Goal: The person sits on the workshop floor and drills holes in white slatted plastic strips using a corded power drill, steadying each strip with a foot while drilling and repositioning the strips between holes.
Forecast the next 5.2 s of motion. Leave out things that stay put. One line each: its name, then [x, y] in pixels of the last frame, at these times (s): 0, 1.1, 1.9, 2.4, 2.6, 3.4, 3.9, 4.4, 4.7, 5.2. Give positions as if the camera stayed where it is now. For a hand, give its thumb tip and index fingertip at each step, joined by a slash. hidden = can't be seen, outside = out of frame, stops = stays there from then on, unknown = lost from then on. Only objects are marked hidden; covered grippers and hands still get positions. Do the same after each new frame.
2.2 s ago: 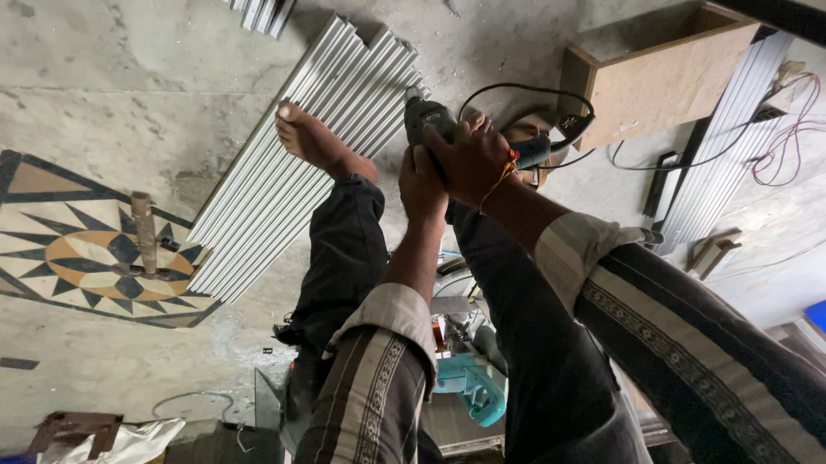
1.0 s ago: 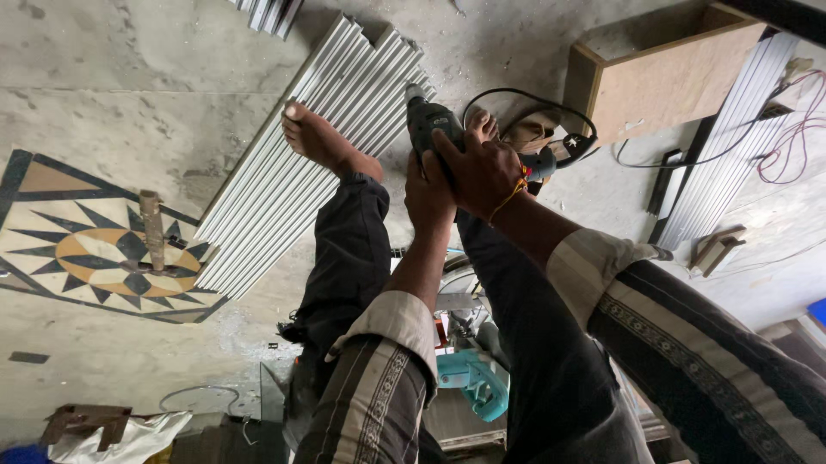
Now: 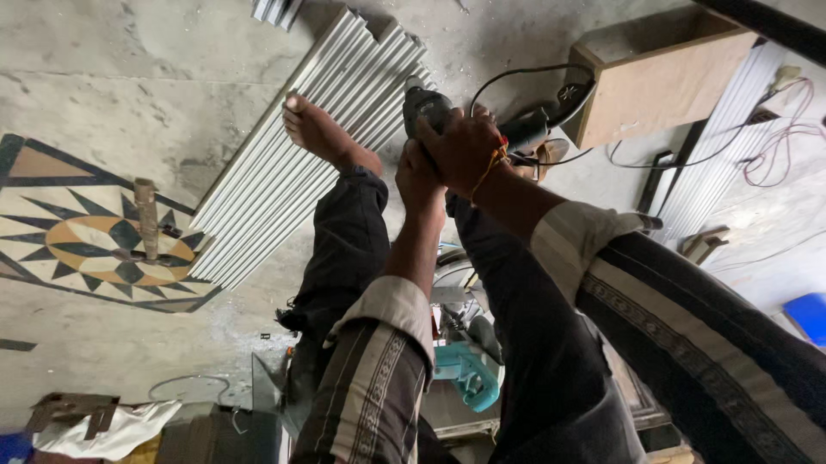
dark corded power drill: [439, 121] [447, 115] [445, 103] [442, 113] [440, 112] [442, 114] [441, 117] [436, 109] stops
left hand: [410, 143]/[433, 144] [429, 130]/[432, 124] [421, 122]/[441, 118] [426, 133]/[426, 123] [426, 130]/[422, 121] [428, 135]/[424, 126] [424, 139]/[425, 127] [419, 126]/[426, 128] [425, 125]/[420, 122] [416, 123]/[431, 114]
right hand: [427, 151]/[424, 120] [442, 149]/[437, 110] [439, 139]/[432, 104] [439, 150]/[435, 111] [438, 146]/[432, 106] [440, 154]/[436, 111] [438, 157]/[433, 113] [431, 151]/[423, 107] [433, 141]/[431, 106] [426, 134]/[424, 100]

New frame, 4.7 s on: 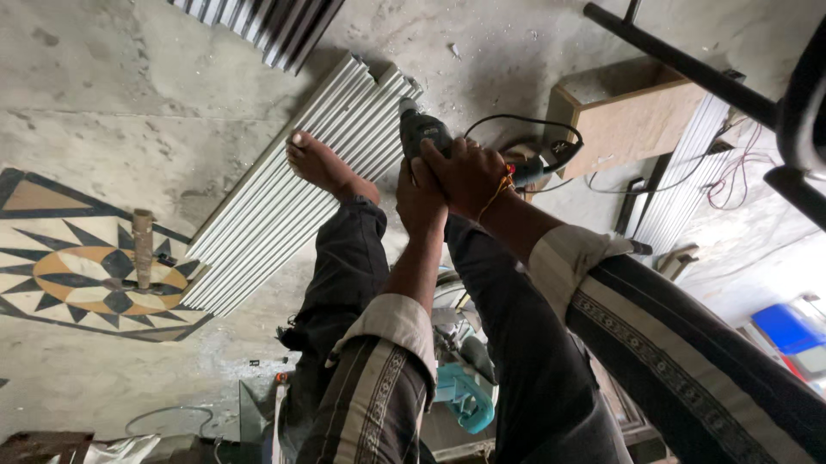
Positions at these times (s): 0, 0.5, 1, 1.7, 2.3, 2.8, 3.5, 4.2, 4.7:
dark corded power drill: [434, 139] [430, 136] [434, 148] [437, 149] [438, 143] [437, 139] [477, 159] [489, 114] [491, 102]
left hand: [419, 157]/[414, 153] [410, 155]/[424, 146] [427, 171]/[419, 160] [429, 167]/[417, 156] [438, 157]/[417, 154] [436, 152]/[424, 148] [514, 215]/[475, 181] [568, 243]/[544, 209] [560, 244]/[538, 209]
right hand: [428, 173]/[426, 140] [420, 165]/[419, 134] [435, 188]/[429, 146] [440, 183]/[435, 144] [444, 177]/[439, 141] [443, 176]/[440, 137] [476, 190]/[493, 139] [489, 123]/[493, 111] [491, 112]/[493, 100]

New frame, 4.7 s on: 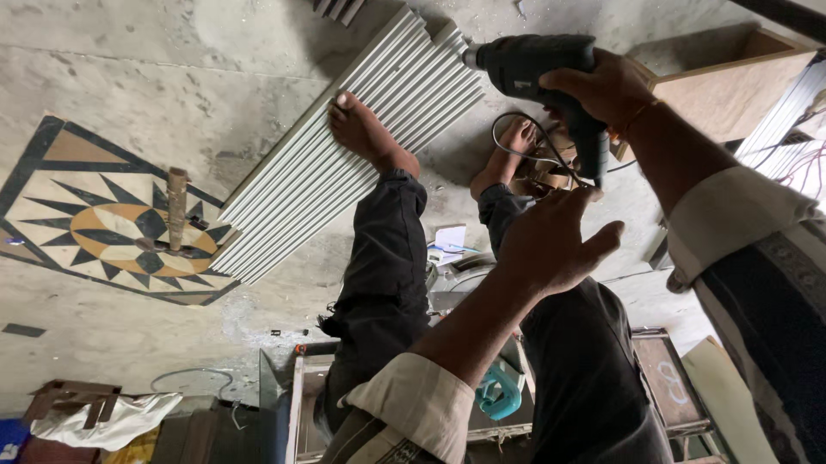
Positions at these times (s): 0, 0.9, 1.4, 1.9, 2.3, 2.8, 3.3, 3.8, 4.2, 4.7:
dark corded power drill: [549, 72] [565, 49] [553, 77] [524, 173] [523, 237] [499, 176] [484, 132] [483, 129] [478, 122] [476, 114]
left hand: [621, 229]/[595, 191] [608, 229]/[583, 184] [594, 230]/[571, 190] [502, 160]/[486, 170] [484, 152]/[496, 167] [495, 157]/[486, 159] [495, 172]/[482, 152] [501, 178]/[482, 159] [498, 168]/[458, 141] [486, 153]/[461, 131]
right hand: [549, 82]/[550, 71] [565, 41]/[566, 46] [559, 91]/[562, 78] [521, 221]/[554, 163] [537, 297]/[564, 235] [509, 246]/[530, 175] [486, 169]/[498, 117] [485, 167]/[501, 111] [473, 153]/[491, 99] [482, 148]/[479, 92]

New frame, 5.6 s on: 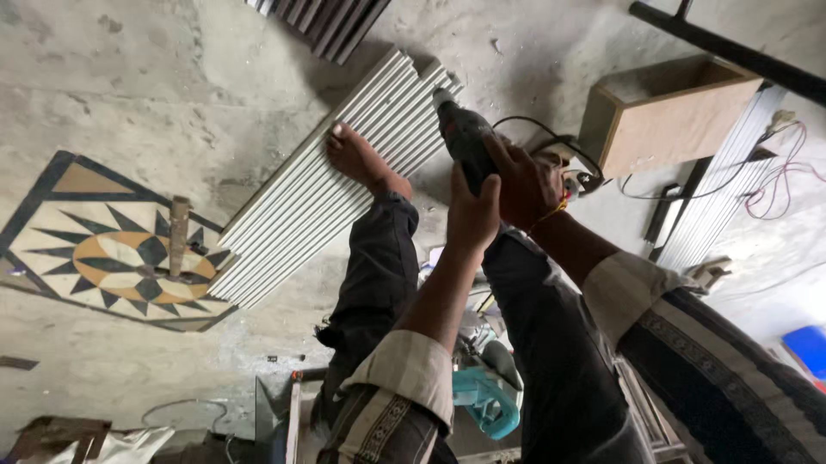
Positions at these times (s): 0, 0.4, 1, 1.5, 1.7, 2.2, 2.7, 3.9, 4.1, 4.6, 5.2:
dark corded power drill: [472, 147] [473, 139] [472, 138] [465, 124] [471, 127] [468, 128] [449, 148] [434, 128] [433, 124] [447, 143] [442, 142]
left hand: [496, 174]/[460, 153] [500, 178]/[461, 160] [500, 176]/[458, 157] [480, 153]/[466, 135] [493, 153]/[470, 145] [473, 153]/[470, 153] [464, 172]/[430, 161] [427, 159]/[429, 151] [422, 159]/[424, 147] [464, 170]/[434, 157] [455, 167]/[425, 149]
right hand: [482, 174]/[489, 132] [479, 171]/[489, 124] [475, 172]/[486, 121] [469, 158]/[463, 102] [476, 160]/[468, 110] [501, 187]/[471, 118] [464, 180]/[463, 138] [429, 160]/[431, 119] [422, 156]/[420, 117] [466, 174]/[460, 131] [458, 170]/[453, 128]

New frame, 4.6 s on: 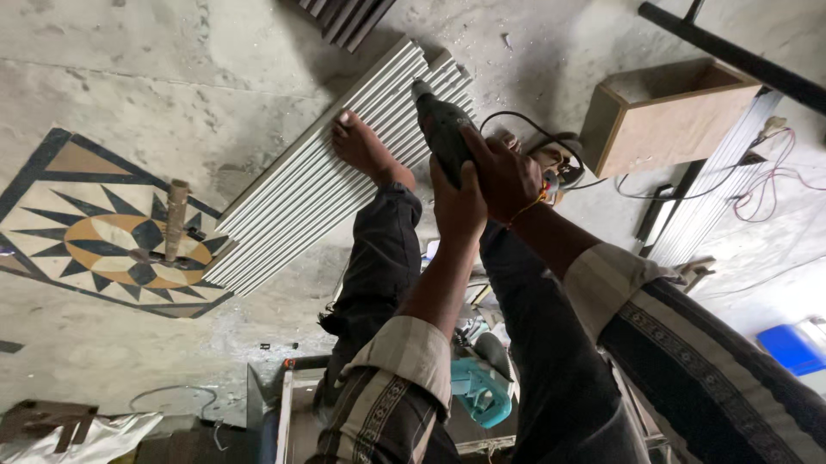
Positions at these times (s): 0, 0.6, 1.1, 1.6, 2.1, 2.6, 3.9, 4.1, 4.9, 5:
dark corded power drill: [452, 135] [446, 134] [447, 130] [435, 108] [439, 106] [442, 122] [430, 103] [428, 100] [473, 160] [482, 165]
left hand: [468, 163]/[437, 148] [459, 159]/[429, 140] [460, 160]/[429, 141] [423, 132]/[432, 131] [432, 133]/[438, 122] [456, 142]/[426, 133] [429, 117]/[422, 112] [420, 110]/[427, 116] [485, 162]/[449, 139] [493, 180]/[453, 154]
right hand: [469, 167]/[465, 123] [462, 163]/[458, 121] [460, 162]/[459, 118] [424, 138]/[430, 107] [437, 146]/[436, 98] [457, 153]/[456, 109] [434, 134]/[436, 89] [424, 126]/[432, 98] [474, 205]/[489, 145] [481, 213]/[500, 153]

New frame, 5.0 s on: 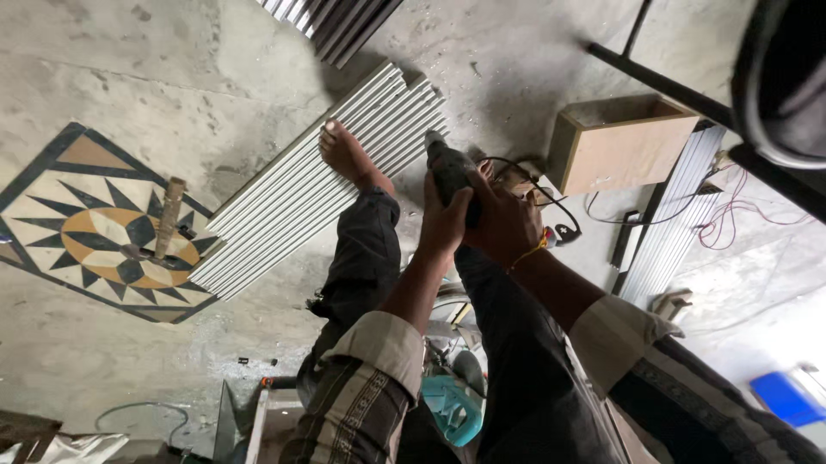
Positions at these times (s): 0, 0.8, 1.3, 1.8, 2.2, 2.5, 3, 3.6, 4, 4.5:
dark corded power drill: [456, 178] [416, 158] [400, 151] [400, 149] [399, 148] [402, 133] [400, 125] [404, 125] [430, 224] [386, 302]
left hand: [465, 191]/[432, 170] [409, 172]/[394, 154] [395, 168]/[382, 153] [393, 164]/[378, 148] [393, 160]/[384, 148] [383, 132]/[376, 125] [380, 124]/[397, 127] [382, 131]/[396, 132] [412, 230]/[401, 209] [342, 287]/[337, 246]
right hand: [454, 220]/[471, 165] [442, 197]/[439, 144] [423, 192]/[420, 141] [421, 197]/[418, 137] [420, 194]/[417, 136] [427, 175]/[417, 118] [426, 164]/[409, 108] [433, 162]/[408, 109] [444, 285]/[451, 220] [382, 372]/[422, 309]

